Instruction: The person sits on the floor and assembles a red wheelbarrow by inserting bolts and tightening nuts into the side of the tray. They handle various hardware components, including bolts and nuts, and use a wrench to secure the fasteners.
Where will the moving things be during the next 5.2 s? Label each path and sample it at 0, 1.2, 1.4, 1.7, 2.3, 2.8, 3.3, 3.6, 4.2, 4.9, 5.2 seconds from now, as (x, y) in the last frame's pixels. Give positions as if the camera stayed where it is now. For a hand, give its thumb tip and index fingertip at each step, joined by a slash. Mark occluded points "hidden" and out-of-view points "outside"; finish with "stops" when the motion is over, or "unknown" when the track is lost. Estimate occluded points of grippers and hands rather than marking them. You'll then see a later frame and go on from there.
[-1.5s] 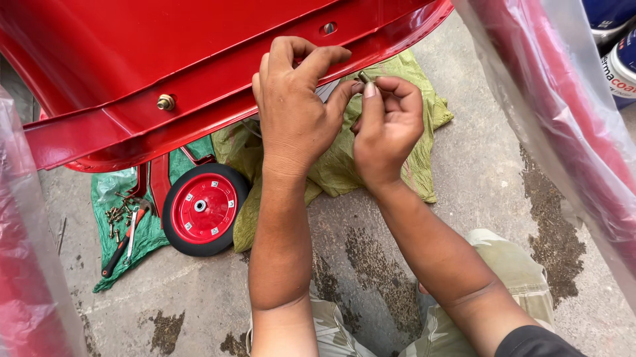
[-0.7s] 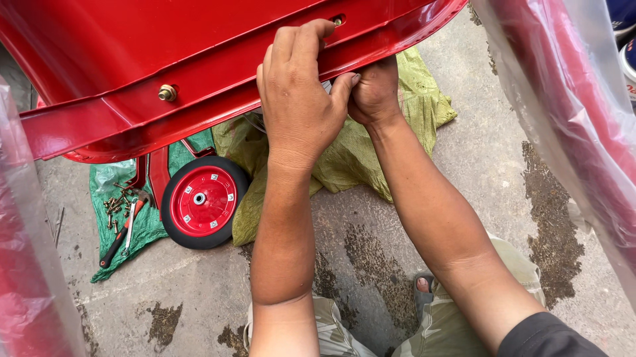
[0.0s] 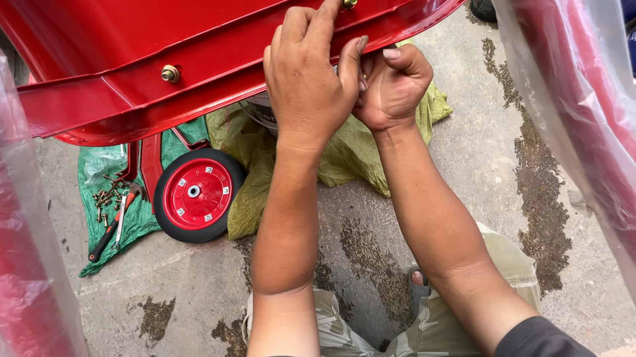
brass bolt: (349, 3) (352, 2) (351, 2) (351, 2) outside outside outside (337, 2) (338, 3) outside outside
brass flange nut: hidden hidden hidden outside outside outside outside (337, 1) (331, 3) outside outside
left hand: (362, 45)/outside (353, 10)/(345, 5) (355, 10)/outside (352, 9)/(345, 9) (339, 8)/outside (332, 10)/outside (332, 4)/(329, 11) (329, 20)/(334, 0) (335, 23)/(335, 1) (330, 26)/(335, 3) (329, 29)/(335, 3)
right hand: (391, 60)/(364, 46) (402, 43)/(381, 23) outside outside outside outside outside (341, 1)/outside (326, 11)/outside (337, 8)/outside (340, 5)/outside

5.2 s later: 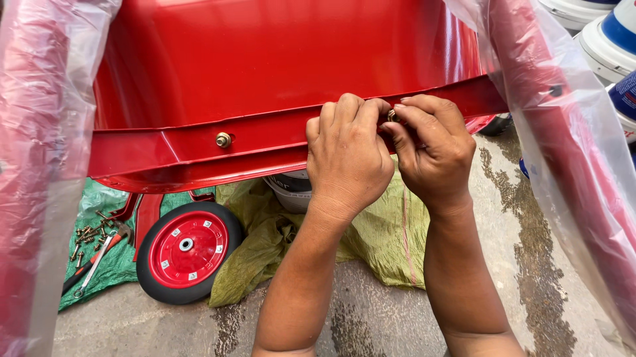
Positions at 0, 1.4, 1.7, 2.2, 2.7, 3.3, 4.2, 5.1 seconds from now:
brass flange nut: (392, 116) (396, 114) (401, 106) (404, 110) (398, 110) (401, 110) (401, 107) (396, 112)
right hand: (392, 124)/(398, 112) (386, 129)/(400, 109) (396, 118)/(405, 106) (392, 125)/(410, 101) (404, 122)/(404, 107) (393, 121)/(408, 100) (397, 125)/(416, 96) (405, 126)/(404, 107)

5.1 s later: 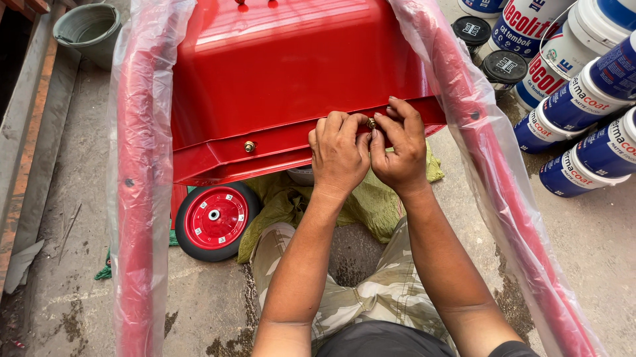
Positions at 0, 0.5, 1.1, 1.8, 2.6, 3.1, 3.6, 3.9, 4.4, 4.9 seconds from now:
left hand: (367, 144)/(366, 127) (366, 142)/(367, 123) (369, 142)/(365, 127) (369, 145)/(367, 127) (366, 144)/(364, 121) (365, 145)/(364, 122) (376, 129)/(370, 128) stops
right hand: (377, 133)/(376, 119) (371, 131)/(380, 116) (371, 129)/(378, 122) (373, 133)/(382, 122) (367, 137)/(377, 132) (365, 136)/(375, 123) (383, 137)/(377, 118) (376, 139)/(376, 128) (375, 140)/(376, 133) (374, 140)/(376, 135)

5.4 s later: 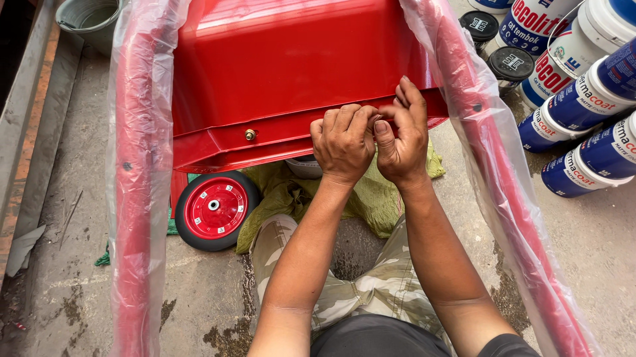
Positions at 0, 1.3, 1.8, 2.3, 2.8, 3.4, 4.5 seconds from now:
left hand: (377, 119)/(374, 117) (374, 127)/(367, 118) (369, 129)/(366, 121) (360, 130)/(363, 119) (353, 128)/(362, 116) (362, 130)/(364, 117) (367, 129)/(368, 115)
right hand: (379, 128)/(379, 120) (385, 131)/(376, 112) (376, 129)/(375, 121) (368, 121)/(376, 123) (366, 120)/(382, 111) (372, 121)/(376, 110) (375, 117)/(377, 117)

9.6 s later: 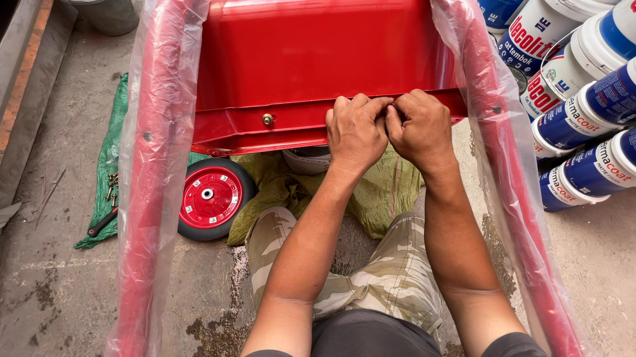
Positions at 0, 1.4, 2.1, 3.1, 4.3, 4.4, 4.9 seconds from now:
left hand: (385, 119)/(392, 111) (386, 119)/(391, 112) (265, 145)/(251, 139) (266, 141)/(252, 128) (273, 139)/(258, 126) (274, 140)/(258, 128) (267, 142)/(253, 130)
right hand: (391, 112)/(399, 122) (393, 116)/(399, 118) (260, 133)/(270, 129) (270, 131)/(276, 131) (268, 129)/(277, 132) (267, 133)/(265, 130) (265, 130)/(282, 128)

